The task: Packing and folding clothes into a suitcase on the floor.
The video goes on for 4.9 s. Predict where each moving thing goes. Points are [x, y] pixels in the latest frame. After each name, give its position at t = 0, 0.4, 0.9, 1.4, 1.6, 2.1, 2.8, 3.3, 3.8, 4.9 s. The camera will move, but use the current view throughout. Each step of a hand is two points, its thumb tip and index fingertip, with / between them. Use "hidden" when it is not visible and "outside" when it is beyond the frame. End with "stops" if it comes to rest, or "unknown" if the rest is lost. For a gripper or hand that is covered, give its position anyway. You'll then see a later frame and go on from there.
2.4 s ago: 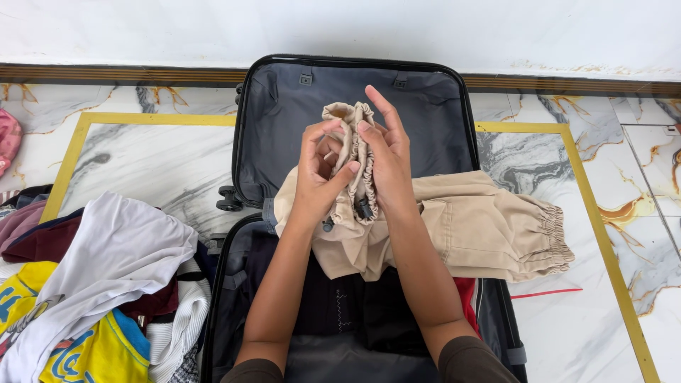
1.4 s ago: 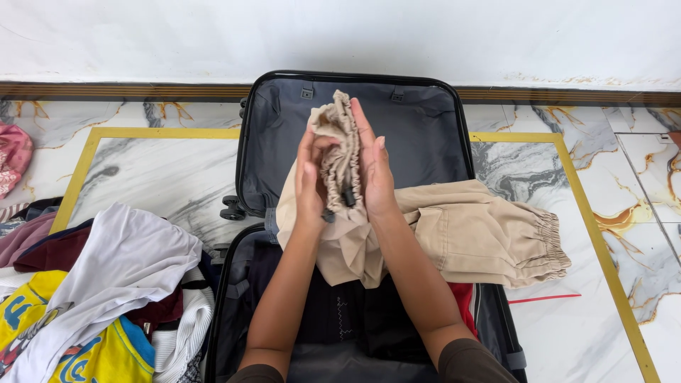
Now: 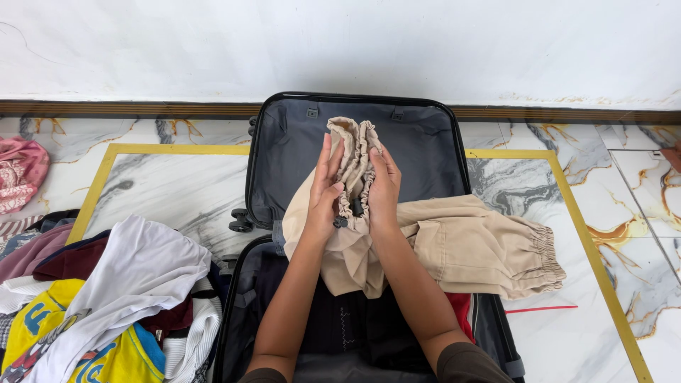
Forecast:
left hand: [341, 188]/[328, 136] [349, 201]/[344, 141] [350, 206]/[355, 145] [339, 177]/[320, 129] [351, 178]/[330, 132] [342, 176]/[330, 130] [342, 188]/[334, 134] [359, 184]/[360, 165] [335, 179]/[321, 131] [309, 150]/[298, 123]
right hand: [375, 151]/[366, 138] [362, 152]/[369, 124] [378, 146]/[382, 118] [359, 153]/[354, 124] [364, 153]/[357, 123] [366, 148]/[351, 124] [360, 152]/[368, 116] [361, 149]/[380, 111] [339, 166]/[362, 115] [355, 143]/[364, 93]

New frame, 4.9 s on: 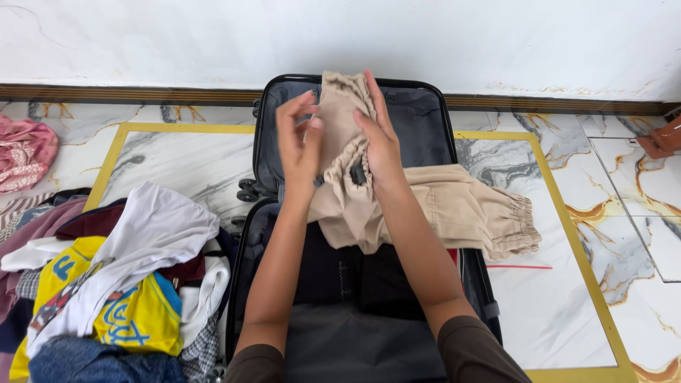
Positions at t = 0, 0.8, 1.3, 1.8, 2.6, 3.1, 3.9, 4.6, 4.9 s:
beige cargo pants: [417, 204] [374, 177] [367, 178] [367, 176] [370, 231] [370, 214] [303, 198] [302, 218] [306, 223]
left hand: [318, 121]/[308, 97] [413, 217]/[412, 178] [417, 196]/[390, 155] [407, 204]/[419, 193] [357, 176]/[319, 118] [276, 141]/[273, 114] [88, 95]/[88, 43] [139, 102]/[136, 52] [200, 101]/[193, 51]
right hand: [358, 115]/[366, 72] [408, 46]/outside [408, 46]/[419, 3] [396, 70]/[404, 27] [358, 105]/[329, 70] [384, 111]/[361, 60] [270, 145]/[269, 109] [285, 159]/[282, 133] [251, 178]/[244, 161]

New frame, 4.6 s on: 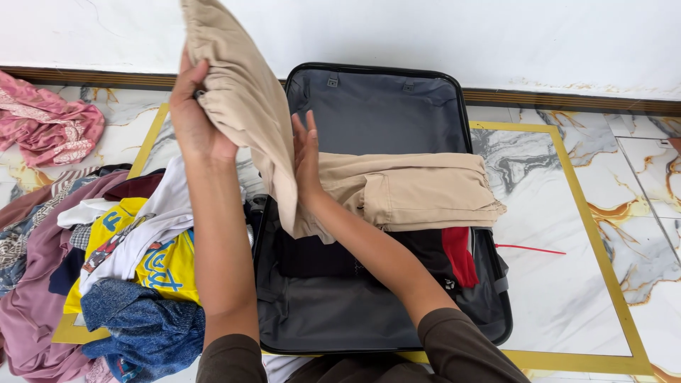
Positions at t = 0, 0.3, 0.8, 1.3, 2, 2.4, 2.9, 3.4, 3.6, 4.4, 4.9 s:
beige cargo pants: [328, 179] [331, 184] [339, 195] [364, 165] [396, 181] [393, 187] [412, 183] [433, 198] [427, 198] [421, 197] [421, 190]
left hand: [199, 64]/[198, 23] [247, 65]/[243, 24] [259, 68]/[255, 27] [407, 101]/[436, 88] [443, 139]/[443, 123] [443, 135]/[440, 123] [366, 104]/[370, 99] [367, 136]/[358, 133] [362, 148]/[355, 146] [368, 150]/[366, 142] [369, 130]/[370, 123]
right hand: [314, 130]/[312, 110] [282, 152]/[276, 138] [364, 107]/[354, 88] [461, 90]/[428, 88] [474, 144]/[454, 142] [465, 152]/[453, 144] [502, 147]/[493, 132] [520, 168]/[512, 165] [509, 174]/[504, 175] [500, 177]/[491, 186] [496, 184]/[485, 195]

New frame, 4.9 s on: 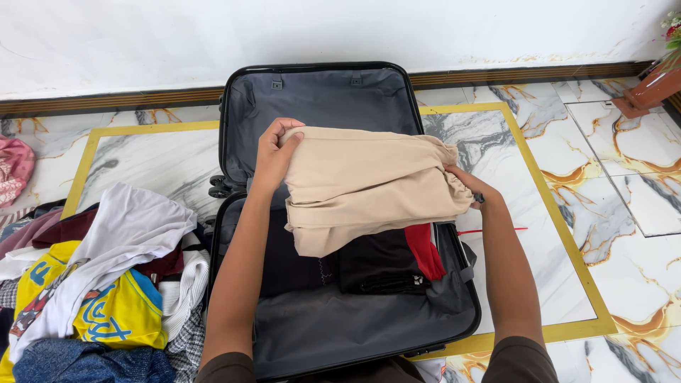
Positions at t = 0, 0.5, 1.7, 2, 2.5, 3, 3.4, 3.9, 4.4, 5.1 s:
beige cargo pants: [370, 184] [372, 166] [358, 179] [352, 184] [352, 179] [348, 168] [352, 171] [350, 173] [360, 174] [358, 180]
left hand: [301, 133]/[302, 126] [272, 120]/[271, 114] [261, 154]/[249, 139] [257, 152]/[246, 132] [265, 154]/[269, 130] [255, 132]/[255, 119] [260, 135]/[258, 120] [260, 136]/[265, 126] [302, 154]/[295, 129] [335, 203]/[324, 150]
right hand: [444, 165]/[438, 176] [471, 137]/[478, 122] [451, 137]/[457, 121] [431, 131]/[447, 110] [271, 238]/[257, 199] [289, 237]/[289, 238] [272, 216]/[259, 207] [277, 237]/[261, 232] [307, 189]/[312, 155] [363, 162]/[378, 133]

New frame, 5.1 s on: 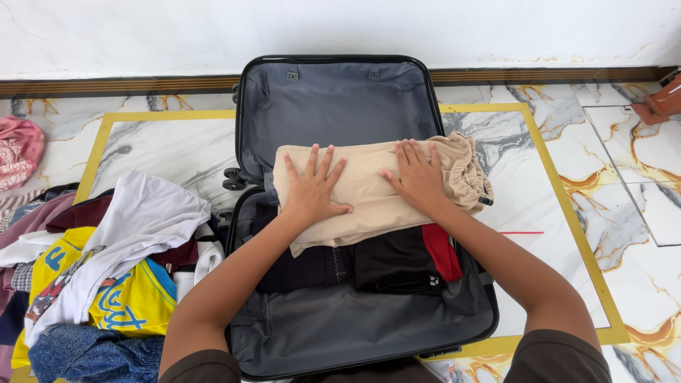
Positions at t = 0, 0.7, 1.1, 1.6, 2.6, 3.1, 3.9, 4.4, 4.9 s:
beige cargo pants: [378, 189] [376, 189] [379, 192] [385, 191] [387, 190] [379, 227] [378, 229] [373, 298] [368, 308]
left hand: [352, 213]/[344, 158] [355, 213]/[346, 156] [369, 191]/[355, 146] [332, 162]/[318, 154] [297, 171]/[287, 137] [283, 213]/[268, 174] [281, 228]/[296, 202] [269, 292]/[276, 252] [266, 306]/[268, 266]
right hand: [383, 172]/[400, 142] [440, 152]/[456, 127] [456, 154]/[457, 160] [458, 153]/[449, 161] [482, 153]/[493, 132] [477, 184]/[489, 159] [482, 186]/[495, 159] [475, 251]/[482, 215] [474, 270]/[483, 226]

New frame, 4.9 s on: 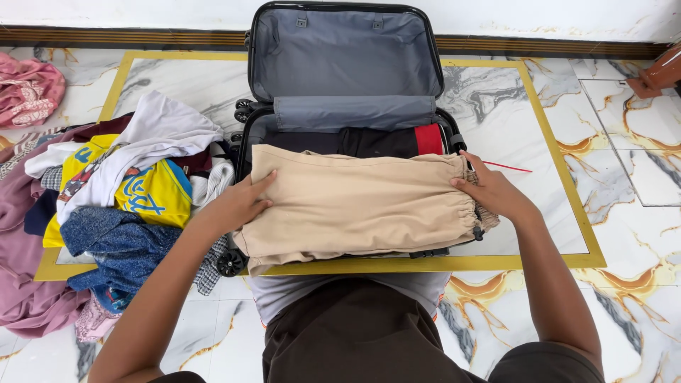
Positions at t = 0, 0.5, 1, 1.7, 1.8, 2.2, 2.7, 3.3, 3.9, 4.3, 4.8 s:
beige cargo pants: [360, 206] [363, 208] [357, 207] [359, 211] [359, 208] [356, 220] stops
left hand: [272, 204]/[276, 171] [297, 200]/[287, 151] [286, 225]/[298, 193] [295, 248]/[291, 244] [296, 247]/[293, 241] [319, 155]/[315, 141] [312, 4]/outside [316, 58]/[319, 51] [319, 70]/[326, 67] [318, 71]/[325, 67] [318, 66]/[326, 62]
right hand: [452, 182]/[463, 152] [438, 176]/[449, 137] [417, 206]/[425, 167] [424, 233]/[430, 231] [425, 232]/[432, 230] [411, 159]/[408, 139] [397, 9]/outside [376, 73]/[369, 68] [365, 74]/[361, 70] [355, 49]/[347, 48] [349, 73]/[345, 70]

